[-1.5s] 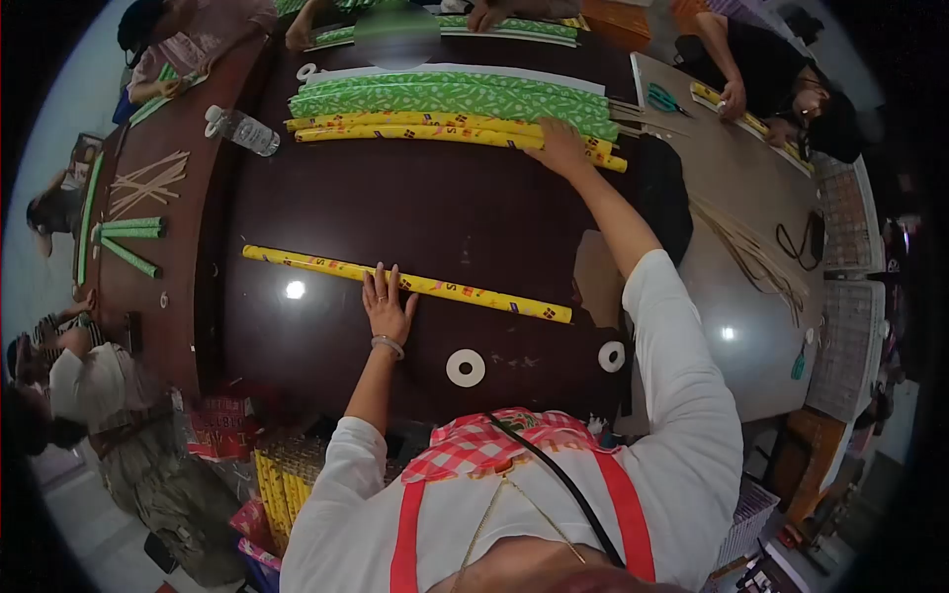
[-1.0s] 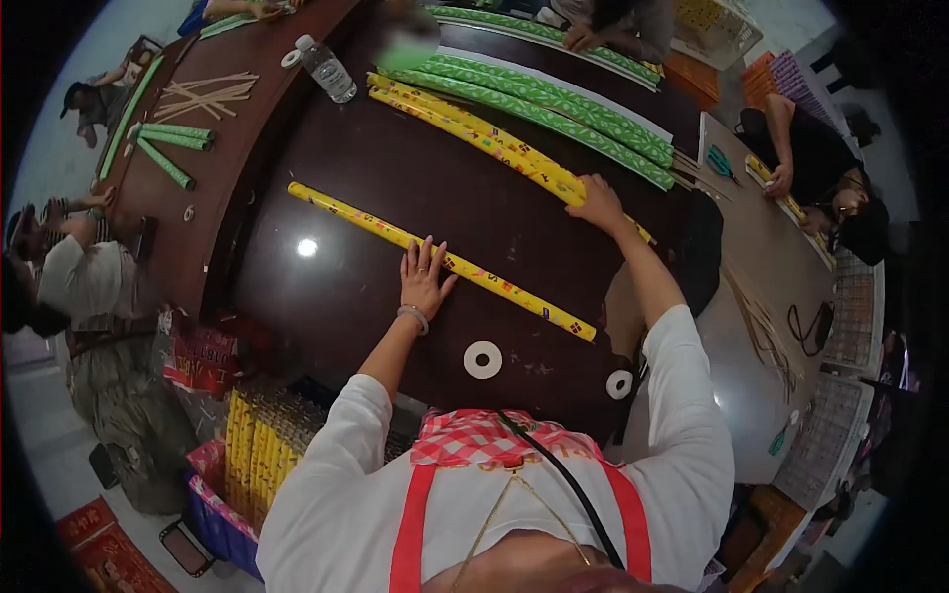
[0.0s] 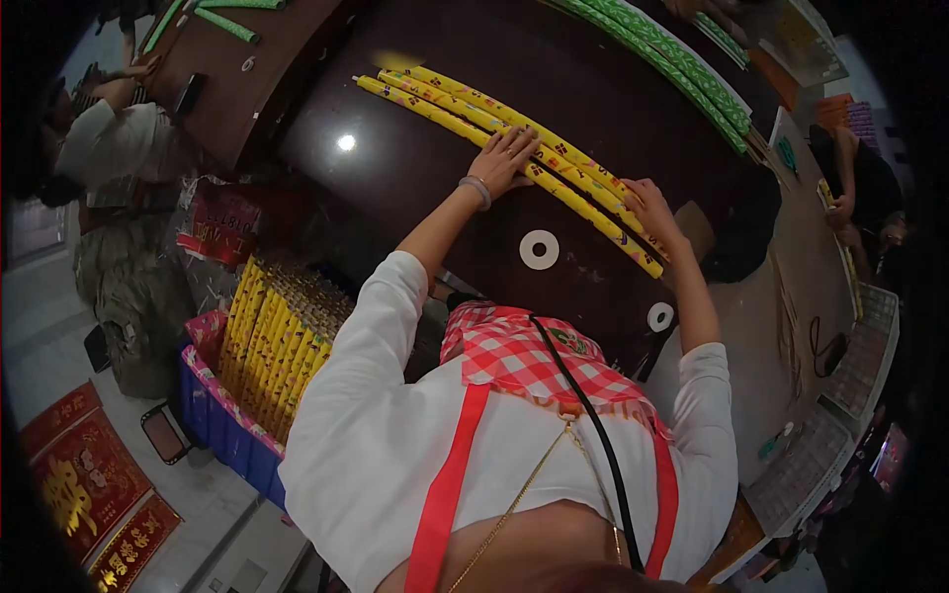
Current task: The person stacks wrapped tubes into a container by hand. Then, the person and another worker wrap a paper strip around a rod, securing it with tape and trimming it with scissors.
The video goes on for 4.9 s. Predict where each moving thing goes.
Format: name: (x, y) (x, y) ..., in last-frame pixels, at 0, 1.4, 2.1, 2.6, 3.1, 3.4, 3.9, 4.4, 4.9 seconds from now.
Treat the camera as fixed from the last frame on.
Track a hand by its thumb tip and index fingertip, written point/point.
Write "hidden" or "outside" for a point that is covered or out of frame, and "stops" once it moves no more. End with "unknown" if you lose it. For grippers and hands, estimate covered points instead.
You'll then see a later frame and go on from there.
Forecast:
bundle of yellow wrapped tubes: (522, 148) (555, 170) (560, 171) (551, 170) (513, 169) (414, 214) (281, 321) (259, 335) (259, 337)
left hand: (531, 180)/(539, 139) (537, 192)/(560, 139) (536, 195)/(572, 145) (539, 198)/(540, 132) (449, 146)/(476, 130) (358, 246)/(378, 206) (259, 352)/(266, 342) (243, 363)/(233, 374) (251, 339)/(239, 340)
right hand: (627, 197)/(623, 179) (690, 282)/(684, 280) (694, 264)/(673, 261) (687, 271)/(671, 263) (699, 314)/(672, 301) (700, 269)/(666, 263) (320, 231)/(329, 241) (276, 266)/(284, 274) (274, 270)/(283, 264)

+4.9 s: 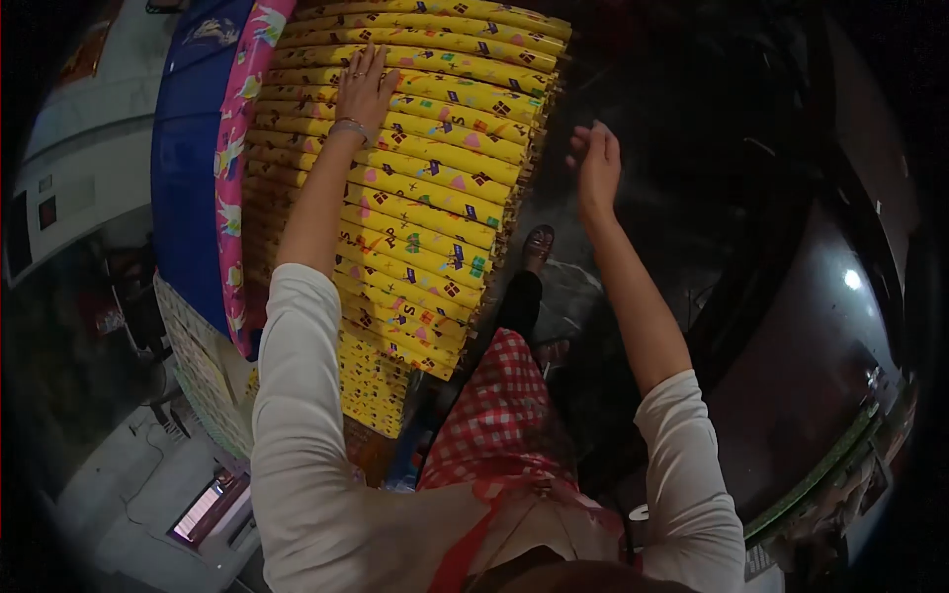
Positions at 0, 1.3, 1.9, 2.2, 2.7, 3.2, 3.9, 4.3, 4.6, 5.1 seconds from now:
yellow tube with loose paper flap: hidden hidden hidden hidden (350, 399) (337, 406) (403, 569) outside outside outside
left hand: (397, 76)/(382, 45) (486, 466)/(487, 447) (409, 467)/(408, 459) (392, 447)/(394, 451) (375, 391)/(377, 401) (352, 403)/(356, 407) (387, 570)/(399, 567) outside outside outside
right hand: (584, 124)/(584, 120) (684, 437)/(706, 431) (671, 427)/(694, 411) (562, 561)/(590, 555) (531, 542)/(556, 544) (524, 545)/(546, 546) (518, 590)/(529, 579) outside outside outside

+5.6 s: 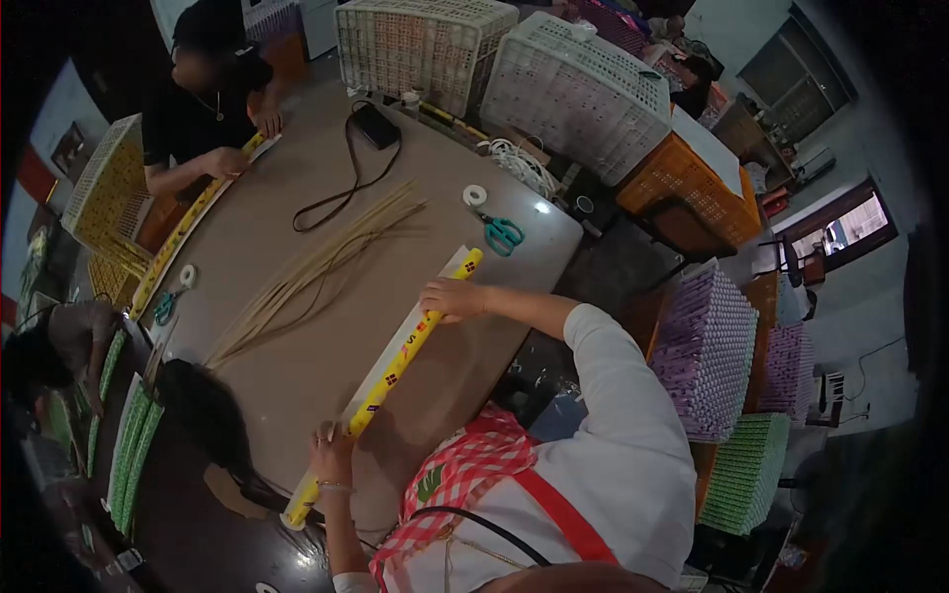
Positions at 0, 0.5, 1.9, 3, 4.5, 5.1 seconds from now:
yellow tube with loose paper flap: (391, 374) (395, 387) (395, 364) (399, 350) (393, 364) (393, 364)
white tape roll: (474, 194) (474, 194) (278, 351) stops
black bag with strap: (205, 415) (205, 415) (205, 415) (217, 450) (440, 428) (416, 401)
left hand: (350, 436)/(336, 422) (363, 440)/(352, 420) (376, 407)/(365, 396) (377, 401)/(368, 390) (417, 469)/(392, 447) (404, 444)/(379, 418)
right hand: (440, 321)/(429, 312) (452, 304)/(441, 290) (283, 351)/(283, 339) (195, 422)/(182, 446) (446, 437)/(445, 438) (457, 395)/(425, 378)

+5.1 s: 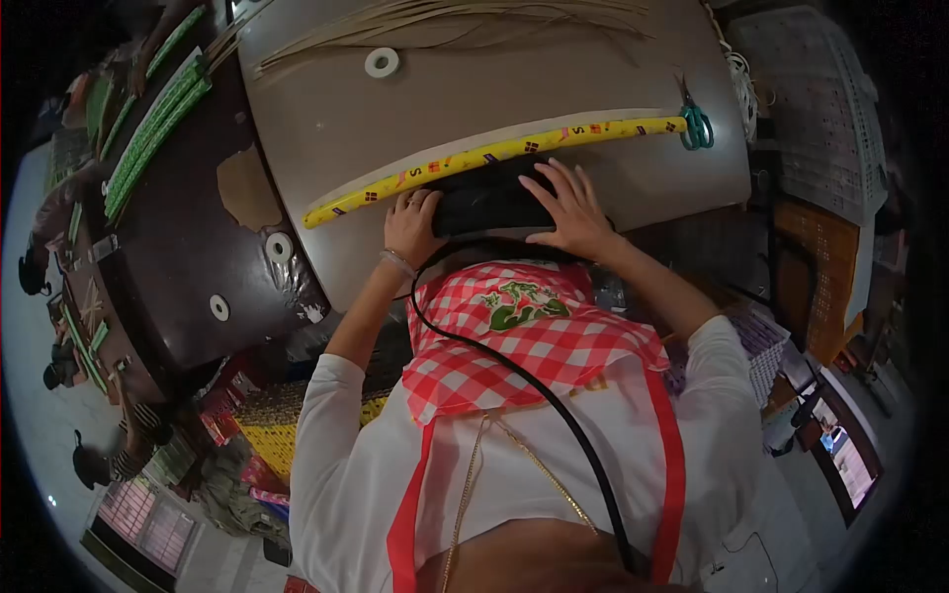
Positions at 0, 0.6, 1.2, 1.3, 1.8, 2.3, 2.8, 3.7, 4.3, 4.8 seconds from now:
yellow tube with loose paper flap: (489, 153) (489, 153) (471, 100) (475, 100) (481, 135) (490, 137) (484, 139) (489, 133) (491, 132) (500, 128)
black bag with strap: (489, 200) (510, 184) stops
left hand: (445, 233)/(439, 191) (466, 228)/(449, 179) (390, 143)/(384, 126) (391, 144)/(385, 129) (394, 165)/(390, 150) (394, 167)/(393, 153) (395, 172)/(396, 148) stops
right hand: (535, 228)/(520, 188) (575, 198)/(562, 140) (568, 100)/(565, 78) (569, 98)/(565, 75) (577, 121)/(576, 99) (584, 127)/(581, 105) (589, 126)/(580, 106) (592, 125)/(583, 105) (653, 115)/(655, 98) (685, 135)/(697, 125)

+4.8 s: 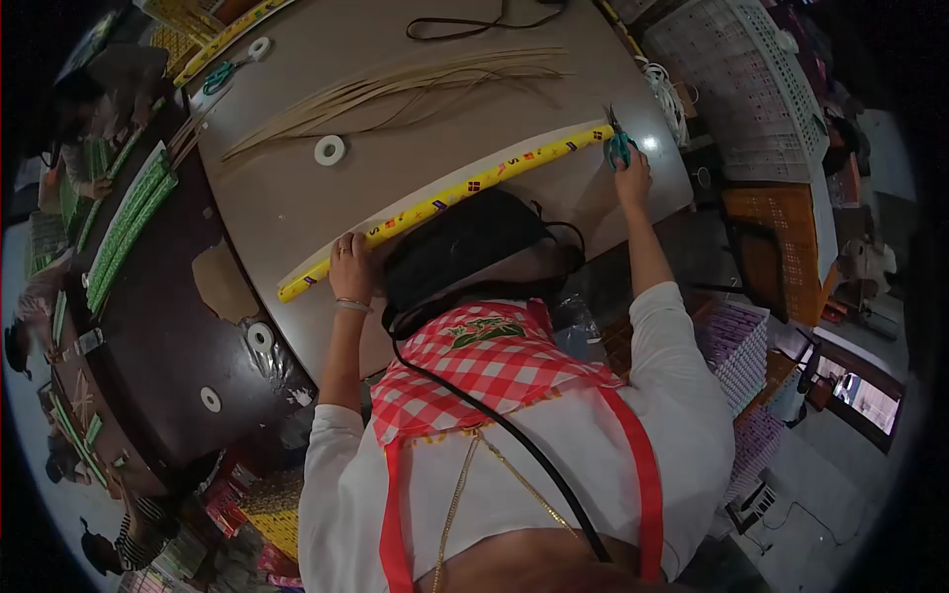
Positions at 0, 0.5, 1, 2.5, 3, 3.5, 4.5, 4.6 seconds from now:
white tape roll: (329, 150) (329, 150) (324, 151) (361, 267) (345, 278) (363, 275) (457, 312) (456, 313)
left hand: (364, 251)/(358, 234) (370, 257)/(357, 234) (358, 284)/(339, 265) (358, 288)/(354, 271) (355, 302)/(350, 276) (364, 295)/(363, 274) (452, 329)/(454, 313) (450, 328)/(450, 314)
right hand: (619, 160)/(628, 146) (533, 115)/(532, 103) (323, 165)/(318, 156) (380, 284)/(373, 253) (391, 275)/(382, 264) (416, 374)/(396, 374) (605, 353)/(588, 333) (596, 309)/(587, 283)

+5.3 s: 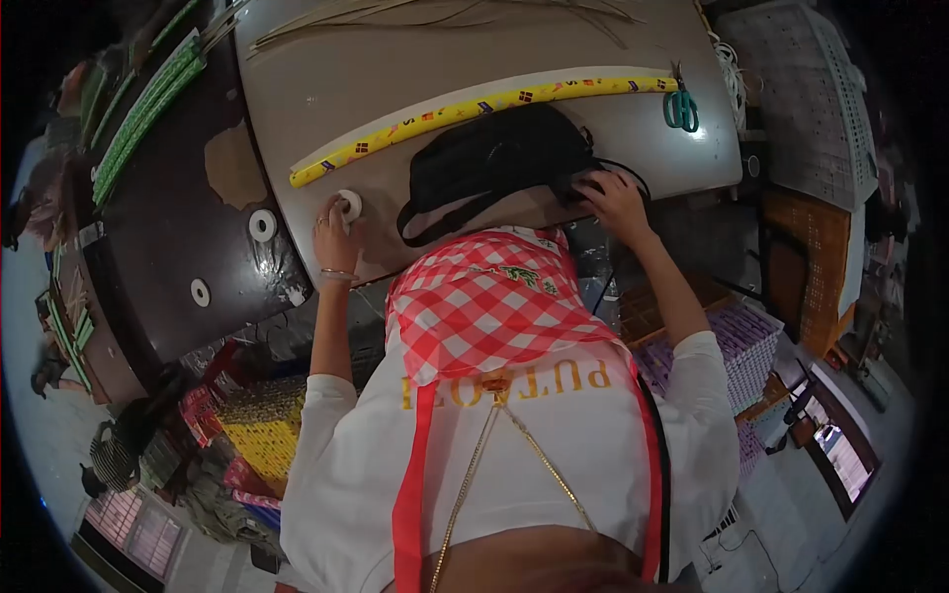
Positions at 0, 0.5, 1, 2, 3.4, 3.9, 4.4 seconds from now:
left hand: (359, 218)/(345, 205) (458, 223)/(450, 207) (447, 236)/(452, 223) (465, 248)/(483, 231) (555, 179)/(571, 158) (556, 176)/(572, 156) (557, 168)/(570, 150)
right hand: (589, 202)/(581, 188) (525, 173)/(504, 135) (511, 159)/(482, 126) (517, 183)/(488, 145) (589, 197)/(590, 189) (538, 188)/(535, 181) (481, 210)/(484, 189)

